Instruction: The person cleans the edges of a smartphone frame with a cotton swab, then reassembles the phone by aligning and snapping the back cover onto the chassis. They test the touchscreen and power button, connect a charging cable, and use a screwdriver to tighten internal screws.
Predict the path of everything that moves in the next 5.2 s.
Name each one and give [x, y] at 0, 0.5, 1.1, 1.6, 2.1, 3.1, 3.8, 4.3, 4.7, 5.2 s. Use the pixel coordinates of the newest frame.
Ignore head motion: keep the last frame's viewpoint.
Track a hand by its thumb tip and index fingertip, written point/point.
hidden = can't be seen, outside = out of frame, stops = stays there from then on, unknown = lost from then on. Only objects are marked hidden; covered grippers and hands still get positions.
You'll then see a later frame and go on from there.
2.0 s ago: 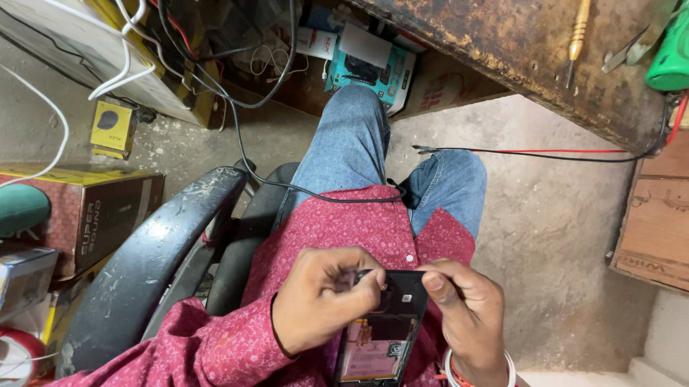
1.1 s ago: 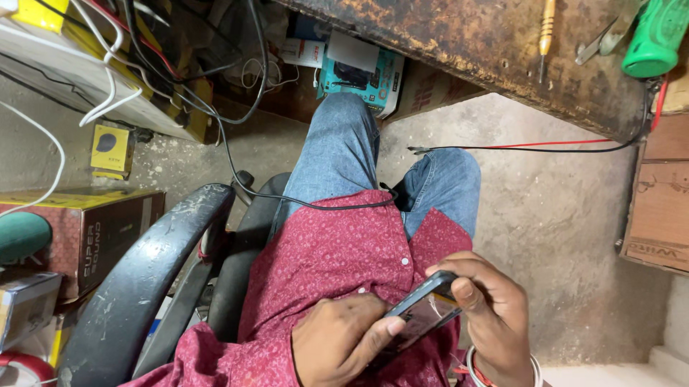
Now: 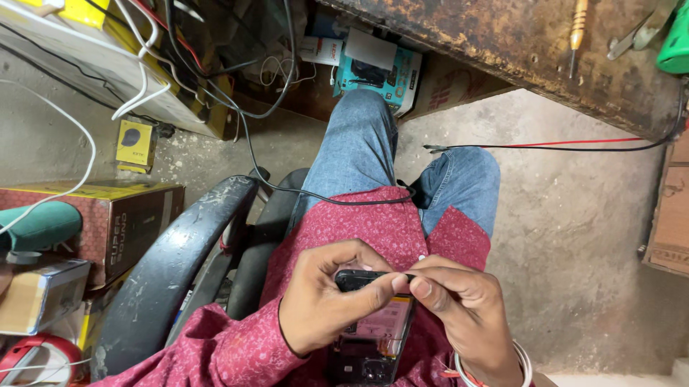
black smartphone without back cover: [371, 328] [369, 313] [351, 320] [405, 304] [409, 327] [362, 321] [404, 280] [409, 289] [407, 287] [420, 307]
left hand: [395, 286]/[392, 285] [366, 245]/[369, 247] [366, 282]/[348, 289] [377, 291]/[384, 295] [399, 302]/[375, 320] [388, 260]/[385, 272] [371, 298]/[386, 270] [364, 364]/[371, 318] [358, 378]/[362, 335] [369, 383]/[387, 329]
right hand: [417, 284]/[404, 285] [402, 302]/[392, 314] [400, 342]/[403, 356] [457, 266]/[432, 275] [431, 278]/[415, 286] [402, 276]/[397, 273] [448, 295]/[448, 275] [396, 331]/[402, 292] [393, 351]/[395, 311] [458, 368]/[444, 332]

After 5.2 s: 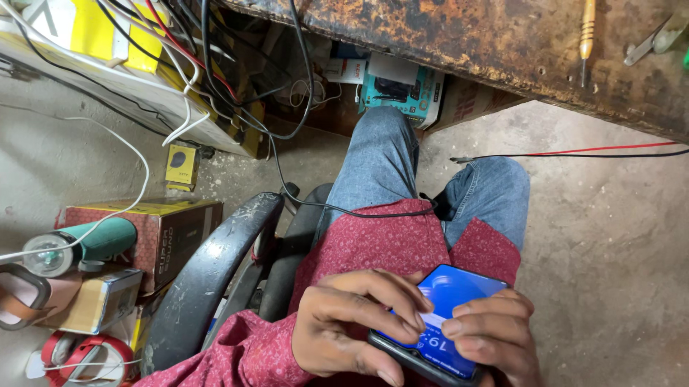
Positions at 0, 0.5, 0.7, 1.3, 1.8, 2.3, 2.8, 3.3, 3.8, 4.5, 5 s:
black smartphone without back cover: [441, 317] [418, 303] [400, 274] [419, 283] [420, 282] [426, 284] [437, 303] [431, 296] [429, 293] [421, 306] [417, 308]
left hand: outside/[407, 338] [380, 314]/[389, 293] [338, 260]/[353, 247] [399, 339]/[393, 293] [401, 326]/[392, 288] [382, 334]/[393, 298] [365, 337]/[374, 296] [369, 273]/[378, 199] [381, 308]/[396, 280] [395, 320]/[409, 298] [403, 324]/[411, 301]
right hand: [484, 379]/[469, 342] [455, 340]/[452, 293] [453, 293]/[449, 260] [448, 327]/[474, 302] [444, 321]/[470, 302] [459, 332]/[491, 316] [494, 362]/[524, 329] [453, 362]/[490, 354] [497, 316]/[524, 284] [460, 330]/[476, 303] [440, 322]/[447, 302]

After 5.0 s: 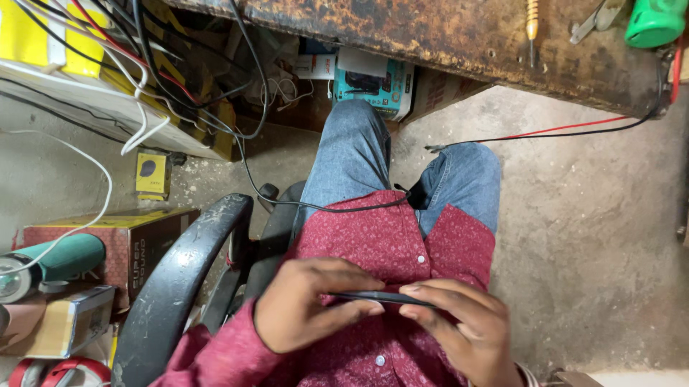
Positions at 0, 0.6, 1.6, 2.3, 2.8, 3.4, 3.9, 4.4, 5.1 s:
black smartphone without back cover: [382, 298] [379, 308] [383, 311] [383, 310] [388, 307] [358, 243] [355, 243] stops
left hand: [367, 314]/[375, 291] [374, 318]/[373, 300] [365, 325]/[369, 302] [374, 326]/[373, 300] [382, 312]/[381, 285] [292, 214]/[378, 199] [290, 216]/[376, 201] [289, 213]/[375, 199] [287, 213]/[377, 196]
right hand: [408, 310]/[413, 289] [398, 320]/[393, 297] [414, 329]/[417, 301] [409, 324]/[413, 300] [413, 315]/[415, 294] [416, 296]/[416, 272] [420, 291]/[413, 272] [405, 303]/[402, 266] [381, 311]/[392, 263]

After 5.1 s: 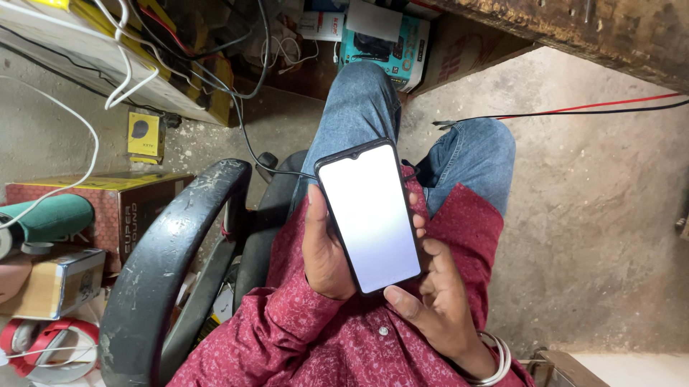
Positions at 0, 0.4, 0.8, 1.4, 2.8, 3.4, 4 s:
black smartphone without back cover: [368, 217] [366, 215] [369, 215] [366, 240] [375, 240] stops
left hand: [301, 183]/[397, 170] [301, 182]/[396, 175] [304, 180]/[396, 171] [305, 184]/[387, 184] [392, 238]/[373, 173] [396, 250]/[376, 172] [395, 244]/[377, 172]
right hand: [392, 291]/[405, 242] [394, 289]/[406, 241] [404, 286]/[410, 240] [412, 267]/[428, 241] [418, 266]/[411, 251] [411, 268]/[405, 263] [413, 263]/[405, 259]

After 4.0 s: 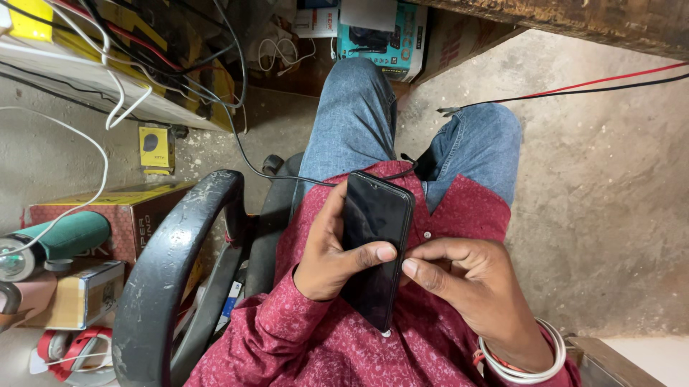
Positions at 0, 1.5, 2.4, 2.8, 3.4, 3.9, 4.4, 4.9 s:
black smartphone without back cover: [376, 250] [365, 236] [377, 243] [364, 222] [375, 225] [334, 202] [328, 206] [316, 211]
left hand: [391, 253]/[370, 179] [386, 236]/[354, 179] [392, 236]/[360, 180] [367, 211]/[338, 161] [301, 148]/[416, 144] [263, 132]/[375, 129] [256, 138]/[360, 127] [246, 143]/[347, 133]
right hand: [414, 269]/[406, 264] [403, 276]/[407, 253] [400, 248]/[418, 261] [388, 289]/[399, 253] [482, 320]/[508, 305] [457, 266]/[469, 244] [491, 161]/[511, 141] outside

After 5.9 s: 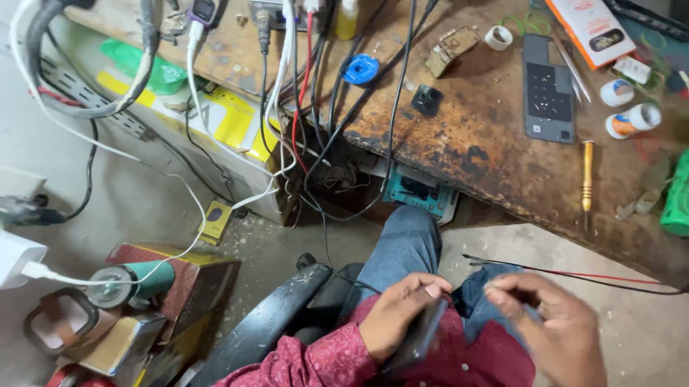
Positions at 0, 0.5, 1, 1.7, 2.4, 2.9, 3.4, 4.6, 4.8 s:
black smartphone without back cover: [418, 335] [427, 369] [415, 377] [418, 377] [423, 372] [395, 315] [388, 310] [386, 332] [349, 304]
tiny white square phone part: [505, 219] [461, 316] [455, 318] [453, 317] hidden hidden hidden hidden hidden
left hand: [428, 294]/[445, 297] [451, 320]/[454, 318] [447, 324]/[451, 320] [450, 321]/[451, 316] [451, 326]/[453, 304] [434, 331]/[465, 302] [421, 314]/[450, 281] [428, 294]/[436, 271] [431, 296]/[437, 273]
right hand: [498, 295]/[499, 283] [473, 330]/[468, 314] [469, 323]/[461, 313] [463, 325]/[460, 313] [470, 334]/[468, 323] [448, 370]/[448, 357] [446, 347]/[461, 329] [438, 356]/[437, 329] [428, 345]/[427, 311]

